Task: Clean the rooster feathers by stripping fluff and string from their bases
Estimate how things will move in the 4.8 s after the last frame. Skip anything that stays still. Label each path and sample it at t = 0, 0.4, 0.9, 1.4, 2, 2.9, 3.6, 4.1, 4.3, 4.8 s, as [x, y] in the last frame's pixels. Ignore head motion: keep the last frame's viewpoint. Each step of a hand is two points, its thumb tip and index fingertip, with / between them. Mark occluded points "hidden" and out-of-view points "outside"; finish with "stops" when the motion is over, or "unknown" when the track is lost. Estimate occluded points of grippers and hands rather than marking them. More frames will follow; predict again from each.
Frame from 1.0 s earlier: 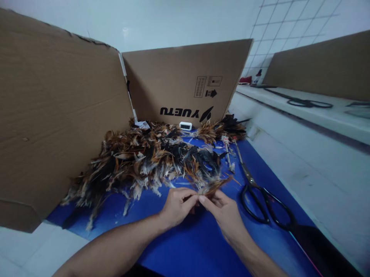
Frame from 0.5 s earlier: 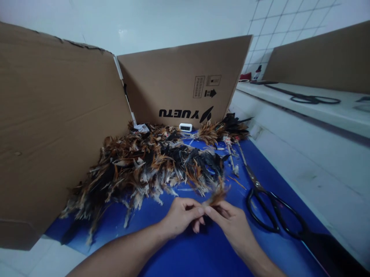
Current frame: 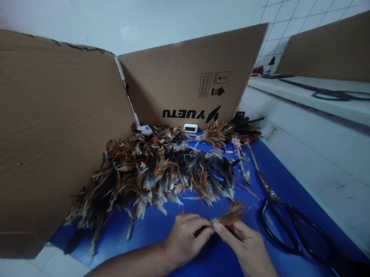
small bunch of brown rooster feathers: [230, 217] [230, 217] [226, 213] [226, 213] [227, 216] [207, 193] [198, 184] [195, 180] [196, 181] [207, 195]
left hand: [212, 229]/[215, 230] [210, 226]/[214, 231] [215, 235]/[214, 233] [217, 229]/[215, 237] [214, 230]/[214, 239] [204, 208]/[202, 211] [191, 193]/[191, 198] [189, 192]/[188, 197] [191, 194]/[190, 199] [205, 210]/[201, 213]
right hand: [214, 224]/[213, 223] [215, 223]/[215, 227] [215, 224]/[219, 237] [215, 225]/[217, 235] [214, 229]/[215, 236] [216, 221]/[211, 216] [213, 197]/[209, 194] [218, 196]/[218, 197] [221, 198]/[220, 197] [215, 206]/[215, 204]

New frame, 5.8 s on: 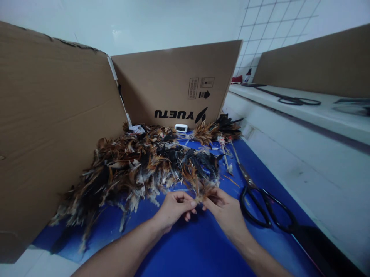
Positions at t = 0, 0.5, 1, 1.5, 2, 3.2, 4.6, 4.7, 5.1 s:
small bunch of brown rooster feathers: [202, 191] [199, 190] [198, 187] [202, 189] [206, 190] [206, 190] [183, 171] stops
left hand: [199, 201]/[195, 205] [199, 202]/[196, 207] [197, 199]/[195, 204] [198, 199]/[195, 207] [197, 200]/[196, 206] [198, 202]/[195, 207] [181, 183]/[179, 190] stops
right hand: [201, 196]/[203, 196] [201, 197]/[202, 198] [197, 198]/[200, 193] [196, 199]/[196, 200] [197, 198]/[197, 201] [196, 200]/[196, 202] [206, 191]/[207, 193] [206, 191]/[206, 190] [208, 190]/[207, 189]

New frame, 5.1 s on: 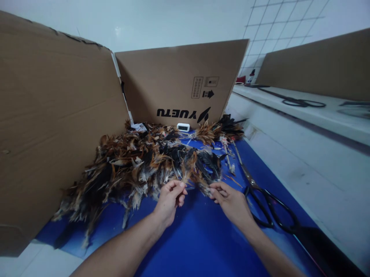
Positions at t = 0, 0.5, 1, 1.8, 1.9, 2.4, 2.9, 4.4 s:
small bunch of brown rooster feathers: [188, 171] [190, 172] [205, 189] [205, 189] [205, 189] [205, 189] [197, 178] [193, 174]
single dark brown feather: [212, 185] [216, 169] hidden hidden hidden hidden hidden hidden
left hand: [185, 182]/[185, 187] [187, 184]/[187, 190] [199, 196]/[196, 203] [200, 197]/[197, 204] [200, 197]/[197, 204] [200, 197]/[197, 205] [193, 188]/[191, 194] [189, 186]/[188, 192]
right hand: [211, 189]/[209, 188] [214, 185]/[215, 187] [203, 195]/[203, 194] [204, 195]/[204, 196] [204, 195]/[203, 194] [202, 197]/[201, 197] [208, 196]/[207, 196] [215, 191]/[209, 189]

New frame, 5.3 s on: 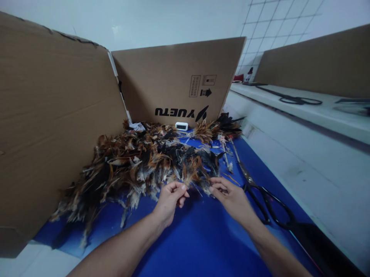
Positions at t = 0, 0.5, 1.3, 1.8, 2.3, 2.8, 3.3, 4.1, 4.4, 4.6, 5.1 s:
small bunch of brown rooster feathers: [191, 172] [190, 172] [198, 182] [201, 187] stops
single reddish-brown feather: hidden [212, 180] [214, 184] [216, 184] [220, 182] [217, 186] [226, 182] [217, 193] [217, 192] [215, 194] hidden
left hand: [187, 185]/[186, 190] [188, 185]/[187, 191] [195, 193]/[193, 198] [198, 196]/[195, 200] [195, 192]/[192, 198] [195, 194]/[193, 199] [198, 196]/[194, 200] [196, 195]/[194, 200] stops
right hand: [210, 187]/[209, 181] [213, 184]/[214, 184] [206, 190]/[206, 191] [209, 187]/[209, 189] [213, 185]/[214, 186] [207, 191]/[208, 189] [219, 183]/[222, 180] [206, 193]/[205, 192] [206, 192]/[206, 191] [204, 193]/[204, 192] [203, 194]/[203, 191]

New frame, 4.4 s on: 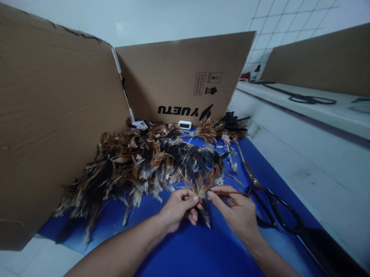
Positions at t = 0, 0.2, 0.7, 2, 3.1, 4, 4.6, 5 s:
small bunch of brown rooster feathers: [203, 187] [203, 186] [203, 186] [188, 168] [187, 167] [192, 172] [199, 185] [205, 182]
left hand: [201, 195]/[198, 201] [201, 196]/[198, 201] [199, 194]/[197, 201] [187, 181]/[186, 188] [187, 181]/[186, 187] [191, 186]/[189, 191] [196, 189]/[194, 196] [196, 189]/[194, 196]
right hand: [210, 192]/[210, 192] [207, 193]/[208, 192] [206, 194]/[207, 192] [207, 205]/[208, 211] [205, 200]/[204, 203] [213, 190]/[213, 189] [204, 193]/[209, 190] [204, 190]/[209, 189]

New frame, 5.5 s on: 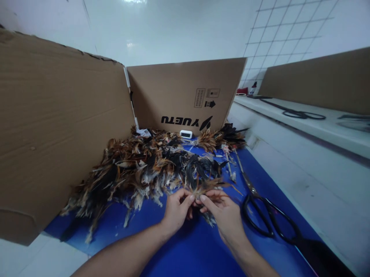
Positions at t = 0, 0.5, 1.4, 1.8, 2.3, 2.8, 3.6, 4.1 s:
small bunch of brown rooster feathers: [205, 189] [209, 192] [211, 197] [212, 195] [212, 197] [211, 198] [209, 195] [206, 193]
left hand: [195, 195]/[193, 202] [195, 196]/[194, 203] [193, 200]/[195, 204] [197, 203]/[198, 206] [199, 200]/[198, 208] [201, 203]/[200, 212] [199, 200]/[198, 206] [195, 195]/[195, 203]
right hand: [201, 196]/[208, 194] [200, 196]/[205, 193] [198, 200]/[197, 203] [200, 201]/[203, 209] [201, 200]/[204, 210] [201, 201]/[202, 210] [199, 200]/[199, 205] [197, 203]/[196, 199]

